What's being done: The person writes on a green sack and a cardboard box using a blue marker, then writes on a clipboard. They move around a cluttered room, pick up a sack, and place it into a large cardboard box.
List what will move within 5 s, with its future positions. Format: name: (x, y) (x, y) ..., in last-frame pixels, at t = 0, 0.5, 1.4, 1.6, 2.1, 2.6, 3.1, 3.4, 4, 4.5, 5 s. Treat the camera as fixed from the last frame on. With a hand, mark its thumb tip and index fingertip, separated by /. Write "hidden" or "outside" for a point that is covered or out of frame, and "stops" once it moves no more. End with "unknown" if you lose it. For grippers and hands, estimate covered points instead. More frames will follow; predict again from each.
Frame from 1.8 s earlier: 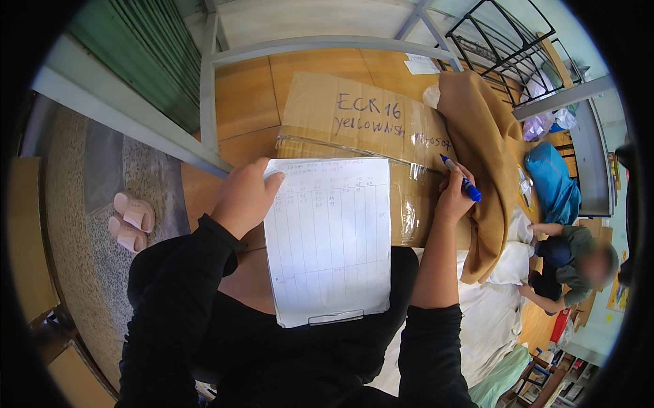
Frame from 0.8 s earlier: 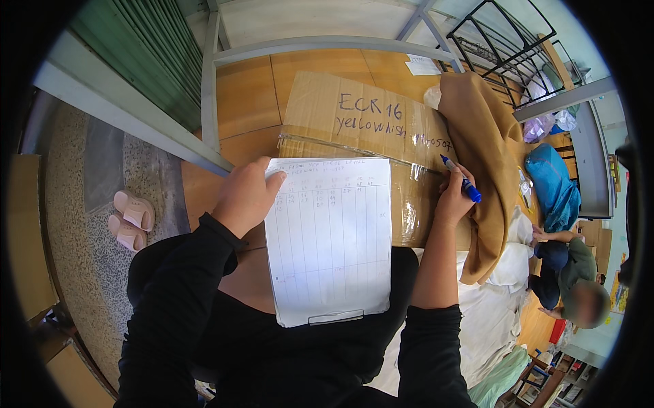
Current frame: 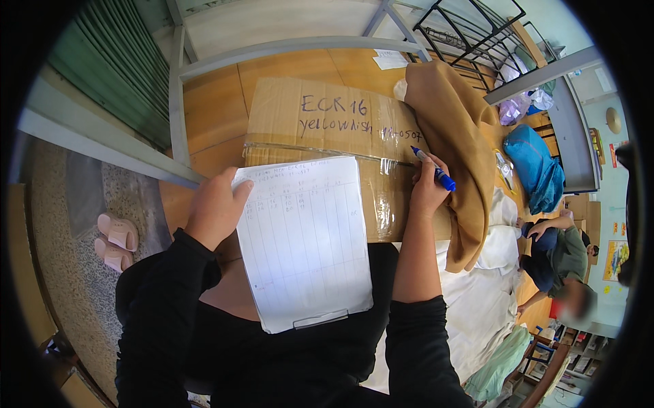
blue clipboard with white papers: (305, 243) (304, 244) (304, 242) (304, 242) (305, 242) (299, 242) (323, 258) (338, 356) (320, 360) (318, 356) (315, 351)
blue marker: (434, 169) (434, 170) (435, 168) (436, 168) (435, 168) (433, 169) (432, 169) (402, 178) (341, 184) (344, 189) (352, 182)
left hand: (249, 184)/(238, 179) (249, 184)/(239, 178) (250, 183)/(238, 184) (251, 183)/(238, 184) (251, 183)/(239, 182) (246, 180)/(224, 189) (268, 238)/(266, 215) (282, 386)/(295, 372) (276, 395)/(283, 376) (283, 398)/(283, 370) (287, 395)/(289, 362)
right hand: (427, 158)/(426, 155) (427, 157)/(426, 155) (428, 157)/(428, 154) (428, 157)/(428, 154) (429, 156)/(428, 154) (426, 157)/(426, 155) (426, 157)/(426, 154) (394, 172)/(392, 163) (328, 180)/(332, 170) (326, 185)/(331, 177) (336, 177)/(341, 171)

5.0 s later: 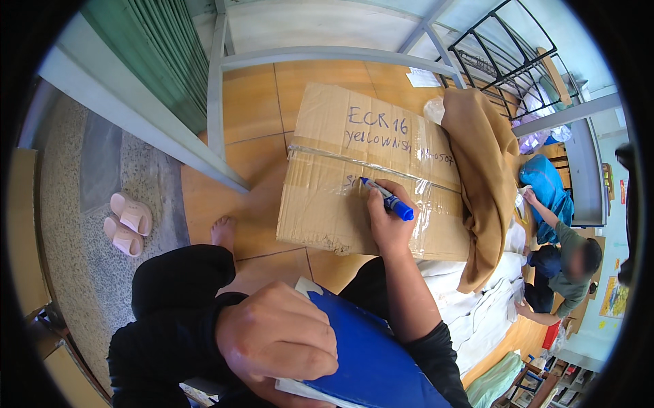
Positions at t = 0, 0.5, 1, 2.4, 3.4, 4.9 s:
blue clipboard with white papers: (363, 357) (363, 357) (372, 352) (375, 355) (345, 250) (392, 341)
blue marker: (387, 198) (396, 200) (417, 201) (425, 206) (442, 222) (406, 223)
left hand: (330, 400)/(339, 367) (332, 397)/(341, 365) (333, 391)/(344, 359) (331, 383)/(345, 351) (303, 179)/(297, 188) (339, 349)/(344, 322)
right hand: (373, 191)/(378, 185) (384, 192)/(386, 189) (404, 193)/(405, 188) (412, 195)/(413, 193) (435, 212)/(432, 205) (396, 217)/(401, 209)

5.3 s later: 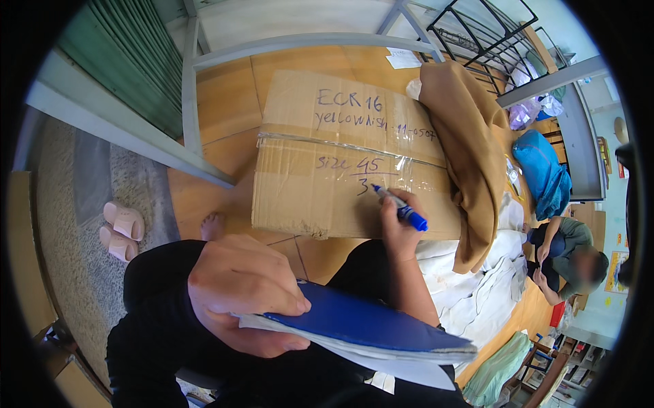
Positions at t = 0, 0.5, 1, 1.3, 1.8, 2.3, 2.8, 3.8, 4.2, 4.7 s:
blue marker: (400, 207) (401, 205) (413, 198) (411, 198) (435, 221) (414, 195) (436, 221) (441, 221) (446, 221) (452, 225)
left hand: (296, 342)/(300, 309) (301, 334)/(300, 303) (298, 332)/(298, 302) (298, 330)/(300, 302) (272, 320)/(284, 291) (276, 319)/(285, 291) (271, 318)/(283, 290) (280, 318)/(285, 288) stops
right hand: (384, 200)/(388, 195) (390, 195)/(393, 191) (402, 188)/(403, 185) (404, 190)/(405, 186) (426, 215)/(428, 206) (404, 188)/(406, 181) (427, 212)/(428, 208) (432, 214)/(433, 211) (439, 213)/(439, 211) (444, 215)/(443, 214)

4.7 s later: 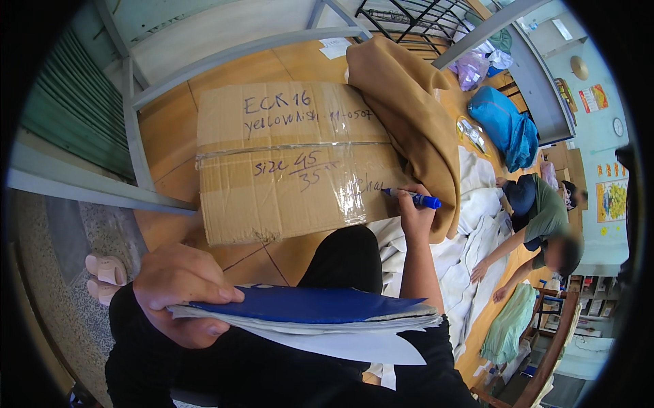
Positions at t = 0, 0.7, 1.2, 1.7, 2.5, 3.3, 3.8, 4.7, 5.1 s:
blue clipboard with white papers: (307, 314) (309, 315) (307, 314) (309, 305) (252, 209) (257, 211) (257, 211) (252, 210) (214, 187)
blue marker: (412, 198) (407, 191) (417, 191) (414, 189) (418, 194) (426, 193) (430, 194) (442, 216) (437, 216)
left hand: (233, 325)/(226, 296) (233, 327)/(226, 298) (232, 324)/(228, 295) (223, 296)/(215, 275) (172, 152)/(176, 160) (179, 152)/(181, 162) (180, 152)/(182, 162) (164, 146)/(167, 153) (116, 130)/(128, 136)
right hand: (401, 190)/(400, 190) (398, 185)/(398, 183) (405, 183)/(403, 182) (405, 184)/(401, 183) (410, 186)/(411, 181) (416, 186)/(417, 185) (420, 187)/(421, 186) (437, 207)/(435, 202) (432, 211)/(429, 204)

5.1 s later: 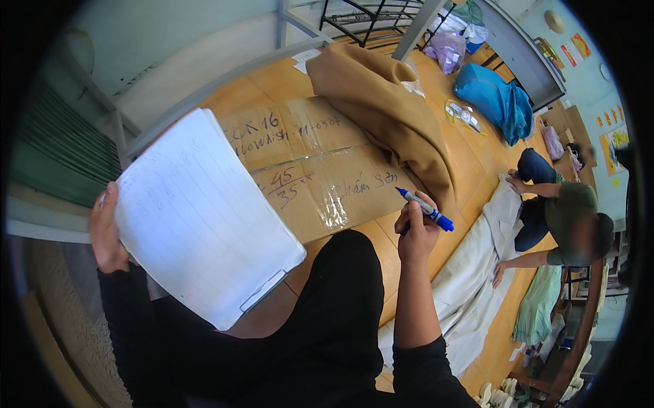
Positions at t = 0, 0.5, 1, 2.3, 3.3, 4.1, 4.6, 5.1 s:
blue clipboard with white papers: (204, 217) (237, 260) (245, 261) (239, 216) (240, 183) (247, 189) (249, 157) (253, 164)
blue marker: (425, 208) (432, 196) (421, 187) (421, 179) (381, 148) (354, 180) (338, 162) (338, 173)
left hand: (111, 183)/(124, 185) (171, 206)/(171, 215) (182, 209)/(184, 219) (151, 171)/(159, 179) (152, 145)/(161, 153) (169, 164)/(177, 155) (207, 179)/(212, 152) (214, 175)/(219, 163)
right hand: (418, 203)/(415, 197) (441, 194)/(427, 192) (433, 183)/(415, 181) (415, 188)/(405, 189) (368, 162)/(362, 163) (340, 182)/(340, 188) (326, 180)/(327, 181) (327, 182)/(329, 180)

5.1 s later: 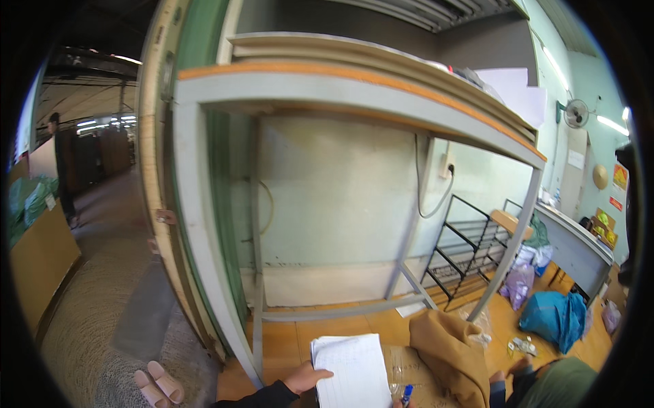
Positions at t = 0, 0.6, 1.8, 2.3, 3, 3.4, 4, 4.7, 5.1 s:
blue clipboard with white papers: (353, 375) (353, 380) (380, 22) (357, 64) (356, 62) (356, 62) (356, 62) (356, 62) hidden
blue marker: (407, 396) (388, 406) hidden hidden hidden hidden outside outside hidden
left hand: (331, 372)/(334, 366) (329, 390)/(333, 389) outside/(308, 2) (389, 107)/(366, 98) outside outside outside outside outside
right hand: (397, 400)/(398, 399) (383, 406)/outside unknown

